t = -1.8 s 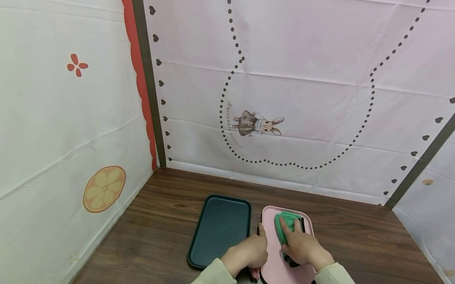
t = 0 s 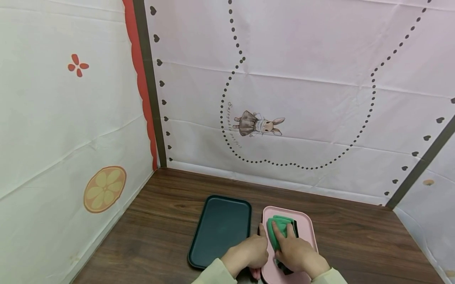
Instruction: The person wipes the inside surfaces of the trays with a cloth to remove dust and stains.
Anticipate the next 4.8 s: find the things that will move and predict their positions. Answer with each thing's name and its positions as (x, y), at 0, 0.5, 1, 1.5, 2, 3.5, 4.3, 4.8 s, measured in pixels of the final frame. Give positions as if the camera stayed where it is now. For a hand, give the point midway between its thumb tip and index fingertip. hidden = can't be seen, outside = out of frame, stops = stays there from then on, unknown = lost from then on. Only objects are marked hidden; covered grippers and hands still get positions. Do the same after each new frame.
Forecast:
green folded cloth: (282, 236) (282, 236) (282, 236) (283, 236) (288, 231) (309, 225) (321, 223) (327, 225)
right hand: (263, 235) (264, 234) (267, 233) (271, 231) (275, 227) (296, 220) (309, 218) (315, 218)

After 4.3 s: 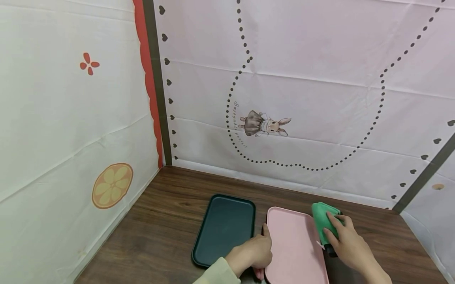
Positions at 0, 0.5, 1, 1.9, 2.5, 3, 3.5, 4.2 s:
green folded cloth: (326, 225) (332, 227) (333, 229) stops
right hand: (314, 219) (320, 220) (322, 222) (320, 226) (317, 228) (317, 228) (320, 228) (323, 226)

